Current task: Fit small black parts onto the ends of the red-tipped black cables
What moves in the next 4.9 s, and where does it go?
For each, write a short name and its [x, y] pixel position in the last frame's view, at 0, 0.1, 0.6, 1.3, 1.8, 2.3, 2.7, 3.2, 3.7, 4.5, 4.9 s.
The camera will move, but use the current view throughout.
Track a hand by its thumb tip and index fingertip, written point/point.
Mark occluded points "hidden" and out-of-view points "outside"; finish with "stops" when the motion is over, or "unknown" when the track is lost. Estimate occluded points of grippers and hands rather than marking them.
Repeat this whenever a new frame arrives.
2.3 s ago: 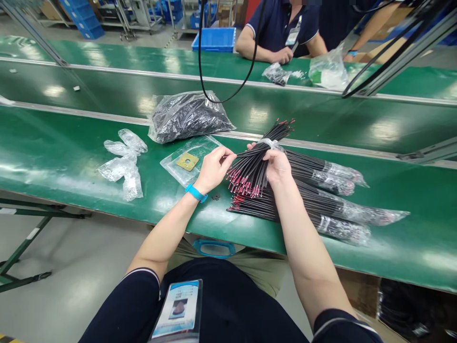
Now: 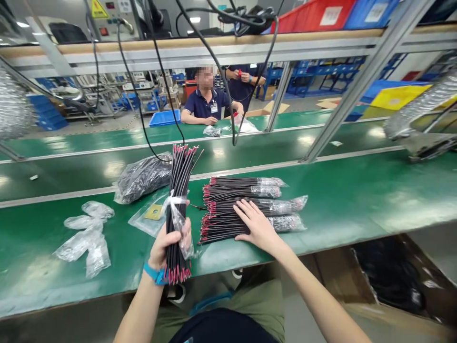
bundle of red-tipped black cables: [178, 212] [180, 222] [182, 244] [224, 242] [219, 237] [221, 237] [219, 238] [220, 242] stops
clear plastic tie strip: [176, 203] [179, 215] [179, 236] [223, 230] [219, 226] [224, 227] [220, 232] [224, 228] [222, 230] [220, 227] [220, 224]
pile of plastic-wrapped cable bundles: [246, 207] [247, 207] [245, 185] stops
left hand: [182, 232]/[184, 206] [182, 251]/[184, 216] [187, 276]/[189, 233] [234, 259]/[222, 230] [230, 249]/[223, 234] [234, 253]/[223, 233] [228, 249]/[215, 228] [221, 229]/[225, 231] [213, 222]/[214, 226] [218, 228]/[220, 229] [215, 228]/[216, 229]
right hand: [236, 237]/[232, 206] [236, 235]/[232, 207] [230, 201]/[230, 182] [231, 226]/[224, 231] [230, 242]/[232, 226] [230, 231]/[240, 246] [224, 255]/[237, 267] [227, 224]/[233, 238] [239, 217]/[243, 229] [223, 230]/[224, 229] [225, 228]/[223, 232]

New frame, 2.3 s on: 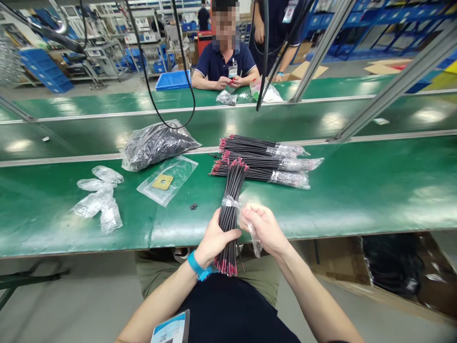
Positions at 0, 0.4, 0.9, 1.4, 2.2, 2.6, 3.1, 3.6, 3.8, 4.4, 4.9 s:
clear plastic tie strip: [235, 205] [229, 208] [236, 205] [233, 207] [231, 203] [231, 201] [228, 201] [231, 199] [234, 195] [238, 200] [232, 213]
left hand: [243, 230]/[232, 210] [237, 226]/[224, 204] [231, 206]/[235, 208] [223, 198]/[224, 202] [227, 204]/[229, 206] [224, 204]/[225, 205] [225, 197]/[222, 199] [218, 186]/[218, 172] [216, 178]/[216, 167] [224, 194]/[225, 185] [199, 175]/[197, 174]
right hand: [242, 209]/[251, 225] [233, 232]/[246, 244] [239, 202]/[244, 216] [252, 196]/[255, 208] [233, 207]/[233, 206] [234, 205]/[232, 208] [233, 207]/[233, 206] [234, 203]/[240, 215] [241, 198]/[241, 213] [248, 199]/[245, 211] [259, 197]/[266, 215]

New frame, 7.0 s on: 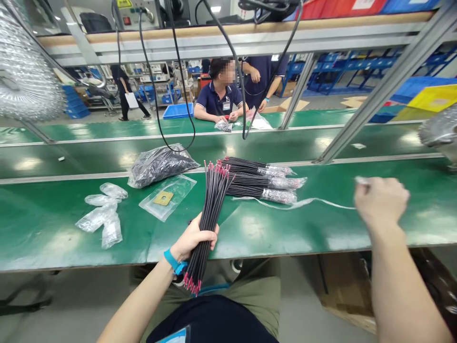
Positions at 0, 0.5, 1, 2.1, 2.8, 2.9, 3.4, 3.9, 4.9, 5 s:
bundle of red-tipped black cables: [209, 221] [228, 223] [224, 220] [222, 223] [220, 225] stops
clear plastic tie strip: [307, 202] [319, 203] stops
left hand: [217, 235]/[212, 223] [238, 240]/[233, 219] [224, 190]/[218, 188] [223, 185]/[222, 186] [224, 188]/[220, 184] [223, 187]/[218, 184] [225, 190]/[222, 187] [224, 190]/[221, 187] [223, 191]/[220, 189] [221, 191]/[219, 189]
right hand: [360, 181]/[367, 178] [226, 204]/[218, 200] [218, 200]/[218, 199] stops

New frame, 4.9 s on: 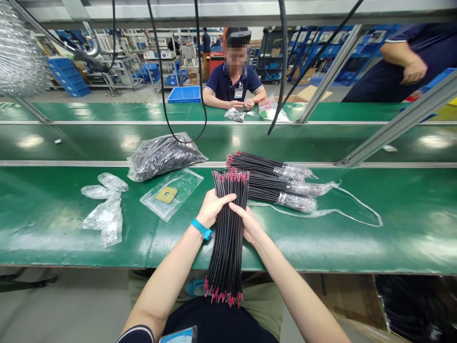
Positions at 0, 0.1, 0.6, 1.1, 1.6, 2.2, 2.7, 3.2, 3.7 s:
bundle of red-tipped black cables: [228, 234] [228, 235] [228, 235] [227, 235] [227, 236] [228, 236] [228, 236] [228, 237] [263, 239]
right hand: [230, 205]/[228, 201] [232, 203]/[228, 201] [228, 205]/[226, 202] [233, 203]/[229, 201] [228, 206]/[227, 202] [231, 205]/[228, 200] [231, 205]/[228, 200] [230, 204]/[228, 201] [262, 208]/[256, 211]

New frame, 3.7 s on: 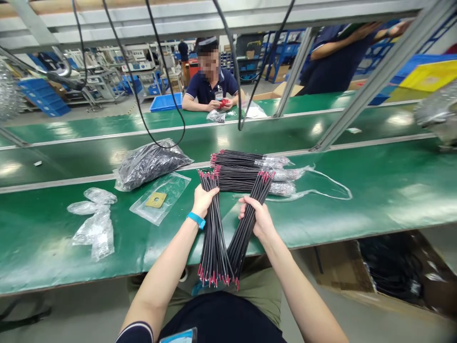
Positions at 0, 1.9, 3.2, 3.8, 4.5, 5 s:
bundle of red-tipped black cables: [247, 225] [255, 241] stops
left hand: [219, 188]/[214, 185] [263, 201]/[253, 198] [262, 200]/[257, 199] [250, 190]/[249, 198] [267, 202]/[260, 197] [267, 205]/[262, 200]
right hand: [243, 196]/[239, 201] [249, 211]/[245, 218] [259, 210]/[249, 218] [257, 209]/[251, 218] [264, 212]/[254, 226] [264, 211]/[254, 223]

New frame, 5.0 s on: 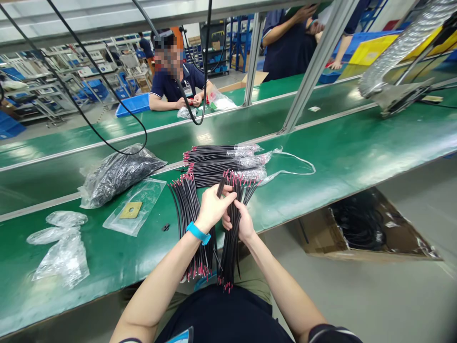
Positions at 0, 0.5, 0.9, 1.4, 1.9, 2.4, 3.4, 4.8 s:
left hand: [236, 193]/[232, 189] [232, 190]/[227, 189] [230, 190]/[223, 182] [237, 190]/[232, 187] [231, 190]/[232, 188] [240, 193]/[235, 189] [226, 187]/[227, 198] [228, 185]/[227, 189]

